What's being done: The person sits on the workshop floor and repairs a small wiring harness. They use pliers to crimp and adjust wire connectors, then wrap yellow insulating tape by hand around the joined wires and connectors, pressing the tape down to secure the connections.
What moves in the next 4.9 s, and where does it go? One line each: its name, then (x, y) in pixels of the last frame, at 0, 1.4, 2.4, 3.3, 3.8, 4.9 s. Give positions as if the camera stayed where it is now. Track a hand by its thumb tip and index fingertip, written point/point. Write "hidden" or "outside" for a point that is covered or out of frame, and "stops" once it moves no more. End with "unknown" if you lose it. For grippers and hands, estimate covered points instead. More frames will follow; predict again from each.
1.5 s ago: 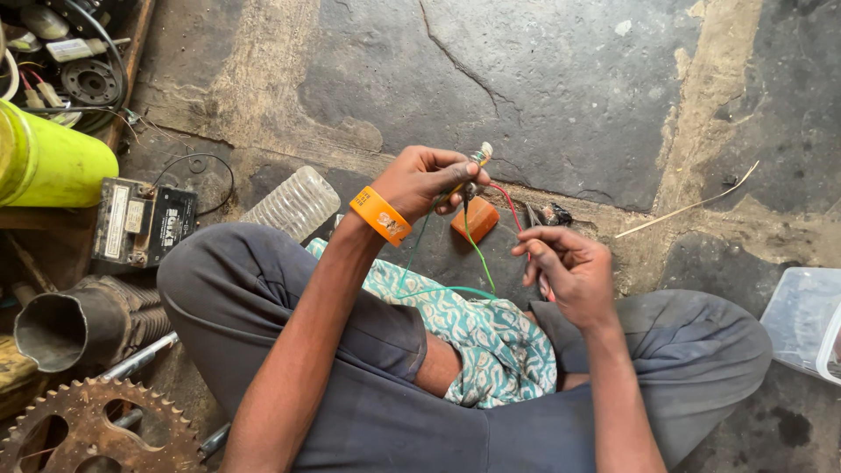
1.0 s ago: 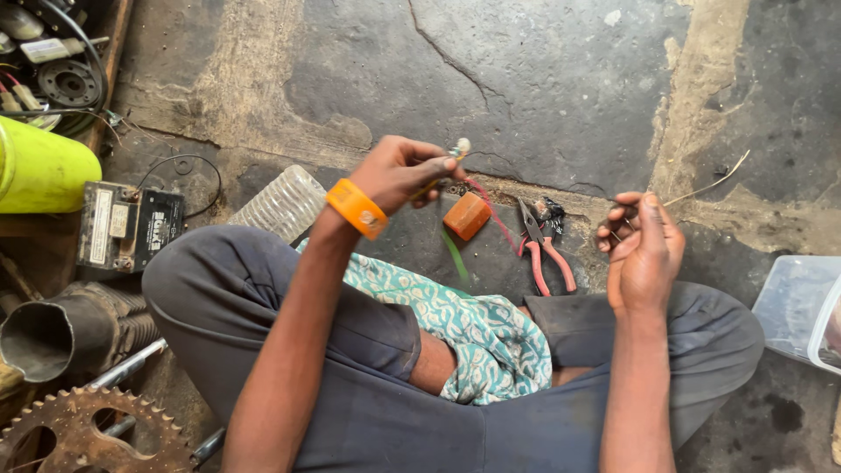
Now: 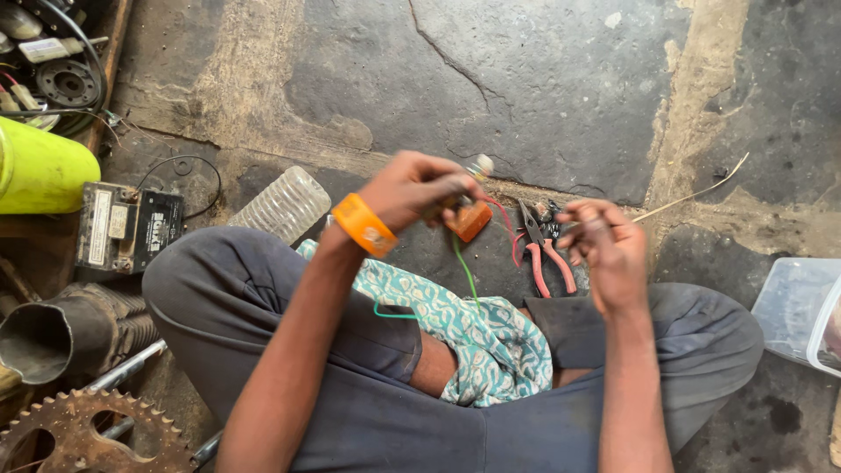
yellow and teal wire harness with spring: (453, 194) (466, 226) (489, 262) (534, 227) (545, 217) (641, 206)
red and green wires: (499, 218) (554, 225) (546, 166) stops
left hand: (465, 182)/(473, 200) (494, 208)/(498, 227) (513, 254)/(509, 274) (517, 228)/(521, 250) (506, 235)/(506, 249) (493, 198)/(488, 202)
right hand: (586, 213)/(570, 208) (609, 206)/(596, 209) (523, 271)/(515, 241) (582, 216)/(565, 202) (607, 208)/(597, 193) (617, 203)/(609, 199)

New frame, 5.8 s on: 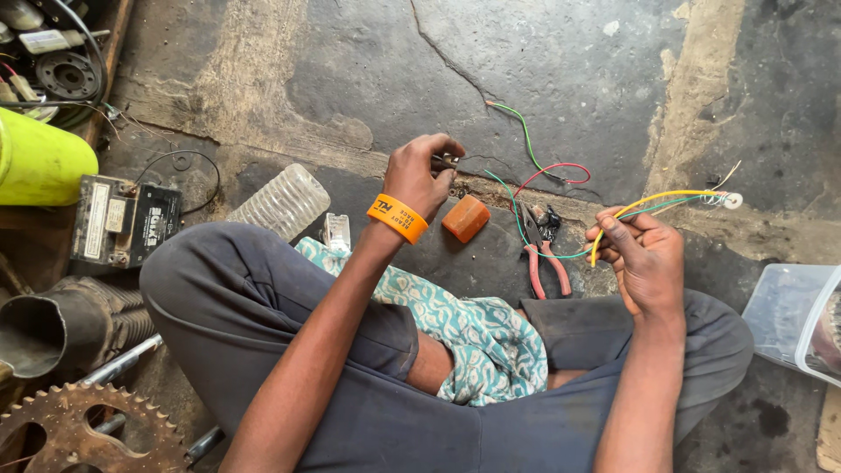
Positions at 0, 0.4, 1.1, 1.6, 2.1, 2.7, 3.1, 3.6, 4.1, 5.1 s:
yellow and teal wire harness with spring: (641, 205) (638, 205) (637, 205) (630, 206) (612, 207) (620, 199) (620, 197) (535, 245) (530, 228) (526, 206)
small metal bulb socket: (445, 162) (446, 163) (460, 171) (463, 171) (471, 185) (483, 205) (490, 218) (492, 220) (503, 223) (505, 221)
left hand: (451, 168)/(459, 151) (448, 171)/(457, 154) (464, 179)/(470, 164) (469, 181)/(473, 164) (485, 190)/(487, 178) (500, 217)/(488, 206) (501, 229)/(502, 221) (497, 226)/(501, 220) (501, 229)/(510, 212) (503, 226)/(505, 210)
right hand: (609, 221)/(602, 215) (608, 223)/(601, 216) (607, 223)/(601, 216) (602, 223)/(595, 218) (579, 231)/(573, 226) (589, 219)/(585, 209) (592, 209)/(588, 197) (531, 233)/(516, 230) (524, 236)/(514, 226) (522, 240)/(518, 223)

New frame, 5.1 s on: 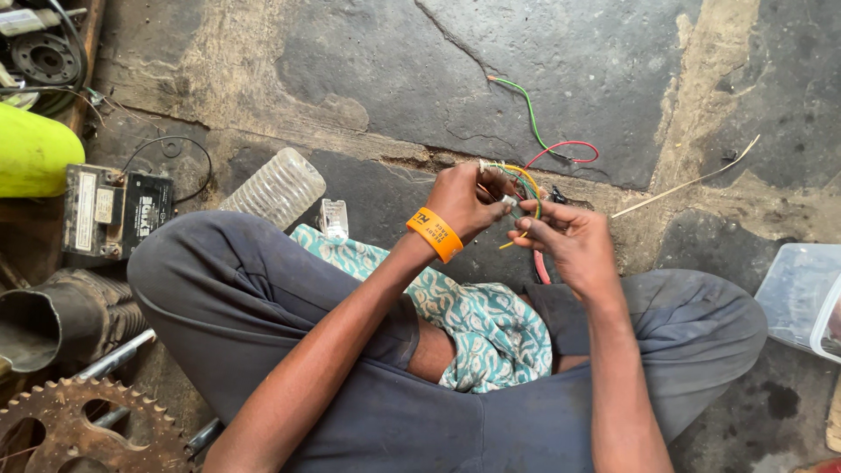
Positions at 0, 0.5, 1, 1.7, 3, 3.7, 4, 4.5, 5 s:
yellow and teal wire harness with spring: (531, 187) (543, 179) (559, 175) (568, 167) (556, 179) (561, 183) (557, 185) (521, 194) (521, 193)
small metal bulb socket: (509, 202) (516, 208) (515, 201) (527, 203) (522, 199) (522, 199) (518, 199) (524, 205) (520, 207)
left hand: (507, 207)/(509, 191) (507, 206)/(520, 194) (517, 216)/(518, 196) (525, 214)/(523, 198) (518, 210)/(523, 192) (512, 204)/(527, 189) (508, 201)/(523, 189) (511, 205)/(526, 193) (519, 215)/(523, 199)
right hand: (527, 222)/(522, 205) (535, 217)/(532, 202) (545, 212)/(542, 201) (547, 209)/(546, 198) (539, 210)/(540, 200) (556, 211)/(560, 196) (554, 213)/(554, 199) (546, 213)/(552, 198) (541, 216)/(540, 199)

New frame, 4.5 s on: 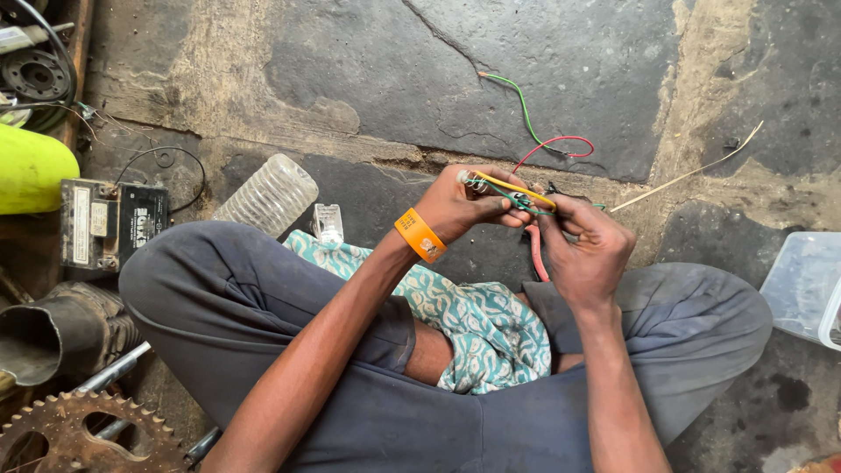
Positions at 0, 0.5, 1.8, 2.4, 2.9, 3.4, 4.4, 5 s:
yellow and teal wire harness with spring: (518, 191) (517, 189) (590, 197) (570, 207) (537, 202) (520, 246) (517, 238) (511, 240)
small metal bulb socket: (520, 201) (517, 204) (508, 199) (517, 197) (499, 183) (525, 220) (526, 221) (527, 228)
left hand: (508, 202)/(523, 189) (516, 212)/(520, 196) (499, 194)/(513, 189) (509, 197)/(517, 188) (484, 178)/(502, 170) (505, 206)/(523, 200) (507, 202)/(503, 195) (516, 226)/(503, 217)
right hand: (543, 209)/(549, 194) (538, 212)/(536, 195) (572, 193)/(574, 181) (539, 198)/(546, 197) (570, 235)/(570, 197) (538, 220)/(525, 204) (527, 231)/(524, 222) (522, 240)/(518, 222)

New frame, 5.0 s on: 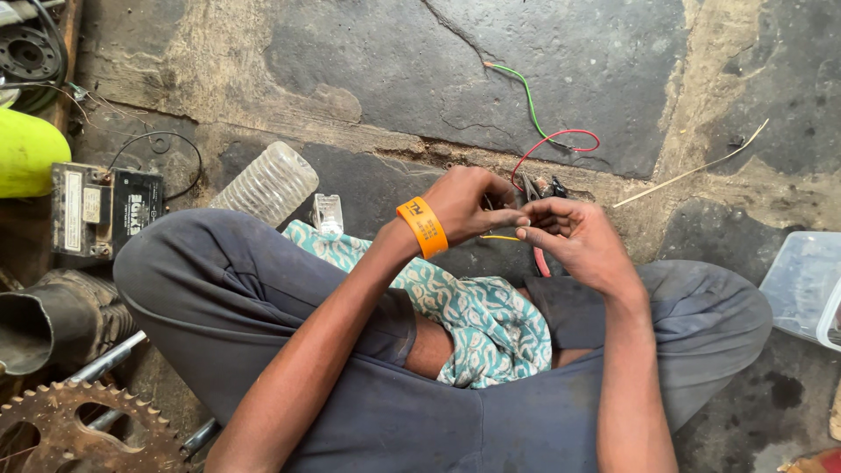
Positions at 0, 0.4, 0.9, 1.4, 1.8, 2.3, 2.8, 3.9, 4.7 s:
yellow and teal wire harness with spring: (513, 234) (525, 223) (539, 179) (525, 232) (528, 220) (532, 202) (525, 200) (531, 207) (523, 200)
small metal bulb socket: (528, 222) (533, 210) (549, 202) (524, 212) (524, 205) (522, 193) (522, 194) (522, 198) (529, 197)
left hand: (518, 221)/(504, 211) (481, 129)/(475, 146) (461, 124)/(449, 121) (508, 205)/(524, 190) (501, 193)/(514, 182) (507, 191)/(506, 179) (517, 202)/(522, 184) (519, 207)/(514, 188) (523, 205)/(521, 182)
right hand: (523, 235)/(519, 216) (534, 224)/(530, 210) (551, 212)/(545, 202) (532, 217)/(516, 219) (539, 207)/(520, 209) (546, 208)/(544, 185) (540, 212)/(538, 189) (544, 217)/(540, 198) (547, 205)/(544, 190)

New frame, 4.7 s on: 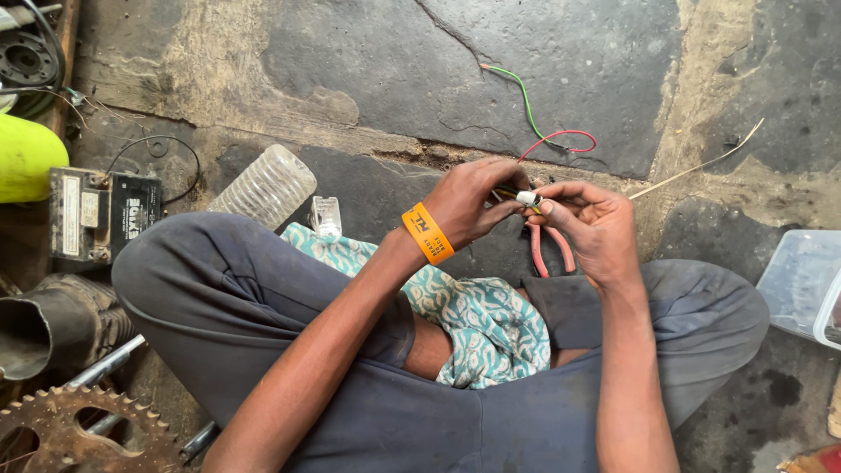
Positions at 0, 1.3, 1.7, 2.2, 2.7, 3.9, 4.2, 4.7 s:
small metal bulb socket: (526, 198) (528, 200) (532, 202) (533, 206) (533, 204) (534, 209) (536, 208) (536, 216)
left hand: (520, 205)/(518, 183) (525, 209)/(531, 187) (524, 211)/(533, 188) (524, 214)/(535, 191) (523, 215)/(527, 190) (523, 217)/(532, 195) (526, 217)/(526, 199) (530, 227)/(536, 197)
right hand: (544, 205)/(541, 191) (540, 220)/(543, 193) (542, 224)/(550, 198) (541, 225)/(552, 203) (542, 224)/(554, 203) (548, 229)/(554, 207) (549, 229)/(559, 205) (556, 234)/(567, 208)

